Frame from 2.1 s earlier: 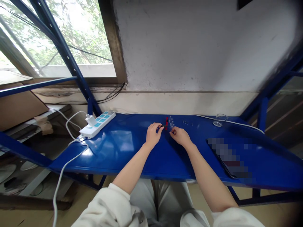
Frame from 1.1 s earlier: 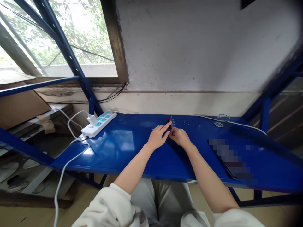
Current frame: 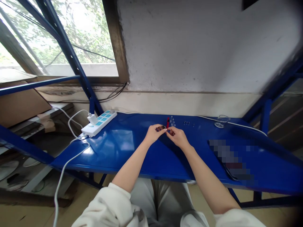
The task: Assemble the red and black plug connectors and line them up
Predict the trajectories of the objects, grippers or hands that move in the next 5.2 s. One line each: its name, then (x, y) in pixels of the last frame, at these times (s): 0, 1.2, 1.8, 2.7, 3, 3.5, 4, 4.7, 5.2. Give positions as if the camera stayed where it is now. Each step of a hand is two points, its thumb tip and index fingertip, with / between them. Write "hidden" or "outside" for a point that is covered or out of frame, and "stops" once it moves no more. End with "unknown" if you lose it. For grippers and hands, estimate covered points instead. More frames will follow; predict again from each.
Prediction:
black connector sleeve: (162, 128) (141, 124) stops
red connector sleeve: (168, 128) (168, 128) (168, 128) (166, 129) (165, 128) (166, 127) (169, 129) (160, 124) (145, 124)
translucent connector insert: (166, 129) hidden hidden (141, 127) stops
left hand: (166, 129)/(165, 128) (142, 127)/(141, 128) (147, 123)/(140, 118) (164, 131)/(166, 128) (164, 129)/(165, 129) (164, 128)/(164, 127) (167, 131)/(170, 126) (160, 122)/(160, 122) (145, 122)/(144, 122)
right hand: (167, 132)/(166, 131) (170, 130)/(168, 130) (181, 128)/(180, 128) (174, 131)/(175, 131) (174, 131)/(174, 131) (171, 132)/(171, 133) (171, 132)/(172, 133) (168, 132)/(167, 130) (168, 132)/(166, 132)

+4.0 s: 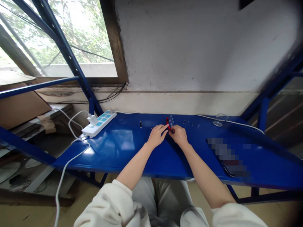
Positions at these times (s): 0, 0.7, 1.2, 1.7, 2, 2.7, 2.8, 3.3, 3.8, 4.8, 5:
red connector sleeve: (169, 128) (160, 124) (144, 124) stops
red connector sleeve: (167, 124) (167, 124) (167, 124) (167, 124) (167, 124) (167, 124) (167, 124) (164, 124) (161, 125) (160, 126) (159, 126)
translucent connector insert: (170, 129) hidden hidden hidden hidden hidden (144, 127) stops
left hand: (167, 131)/(170, 125) (159, 122)/(159, 122) (144, 122)/(144, 122) (143, 123)/(143, 122) (143, 123)/(144, 122) (157, 119)/(160, 114) (163, 125)/(166, 117) (165, 125)/(167, 123) (160, 125)/(160, 124) (158, 127)/(156, 126) (158, 127)/(156, 126)
right hand: (170, 131)/(171, 132) (167, 131)/(166, 129) (167, 131)/(165, 131) (168, 131)/(165, 131) (168, 131)/(166, 131) (173, 130)/(172, 130) (174, 130)/(173, 129) (171, 132)/(171, 128) (169, 131)/(169, 127) stops

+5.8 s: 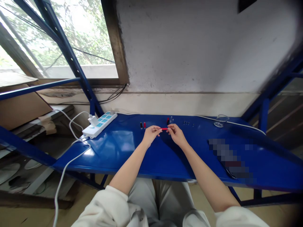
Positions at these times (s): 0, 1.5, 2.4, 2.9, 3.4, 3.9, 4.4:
red connector sleeve: (164, 129) (148, 125) stops
black connector sleeve: (168, 124) (168, 124) (167, 123) (167, 123) (161, 126) (160, 129) (163, 127)
translucent connector insert: (167, 129) (148, 128) stops
left hand: (162, 130)/(161, 129) (148, 123)/(149, 123) (166, 127)/(169, 119) (167, 125)/(168, 122) (164, 125)/(164, 125) (162, 128)/(161, 128) (161, 127)/(160, 127)

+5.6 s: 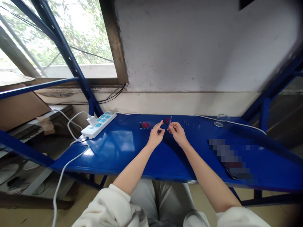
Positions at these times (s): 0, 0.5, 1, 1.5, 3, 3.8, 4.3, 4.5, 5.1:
black connector sleeve: (163, 129) (166, 125) (165, 126) (152, 125) stops
red connector sleeve: (168, 120) (168, 120) (168, 120) (168, 120) hidden (164, 127) (161, 124) stops
translucent connector insert: (168, 125) (164, 128) hidden hidden (152, 128) hidden hidden hidden hidden
left hand: (165, 130)/(164, 120) (164, 131)/(167, 122) (144, 122)/(145, 119) (143, 122)/(143, 121) (167, 122)/(169, 119) (163, 128)/(162, 128) (158, 125)/(158, 125) stops
right hand: (170, 126)/(170, 125) (167, 129)/(166, 126) (163, 128)/(164, 128) (152, 128)/(153, 128) (173, 126)/(171, 123) (167, 125)/(168, 122) (173, 119)/(173, 119) (171, 119)/(170, 121) (172, 120)/(171, 121)

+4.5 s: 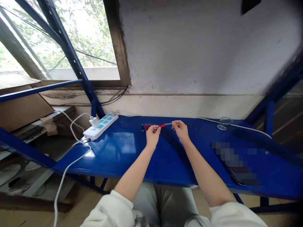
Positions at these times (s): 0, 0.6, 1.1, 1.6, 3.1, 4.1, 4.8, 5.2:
translucent connector insert: (169, 124) (169, 124) (170, 125) (168, 127) (162, 125) hidden hidden hidden
left hand: (160, 127)/(159, 127) (161, 127)/(159, 127) (161, 128)/(160, 127) (164, 129)/(165, 127) (151, 124)/(155, 124) (150, 125)/(154, 125) (165, 131)/(162, 139) (166, 133)/(164, 140)
right hand: (173, 122)/(173, 123) (174, 122)/(174, 124) (174, 123)/(174, 124) (173, 124)/(173, 125) (162, 131)/(163, 130) (159, 132)/(160, 130) (170, 134)/(169, 136) (171, 133)/(170, 135)

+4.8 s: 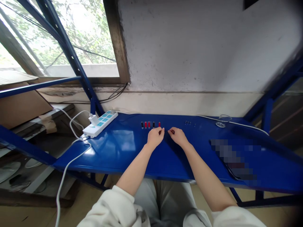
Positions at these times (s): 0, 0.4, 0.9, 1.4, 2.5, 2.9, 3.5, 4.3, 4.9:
red connector sleeve: (160, 125) (160, 125) (160, 125) (160, 125) (167, 126) (166, 125) (163, 124) (165, 129) (170, 122)
translucent connector insert: hidden hidden hidden hidden hidden hidden (167, 125) (176, 126) (176, 124)
left hand: (165, 128)/(162, 136) (166, 130)/(163, 137) (162, 126)/(160, 134) (159, 129)/(158, 119) (165, 124)/(166, 124) (163, 123)/(164, 126) (165, 125)/(165, 124) (169, 131)/(168, 131) (171, 123)/(171, 122)
right hand: (169, 131)/(169, 133) (170, 130)/(169, 133) (170, 131)/(169, 133) (168, 132)/(167, 133) (172, 123)/(171, 131) (171, 124)/(170, 130) (168, 127)/(166, 126) (176, 128)/(175, 127) (175, 124)/(175, 125)

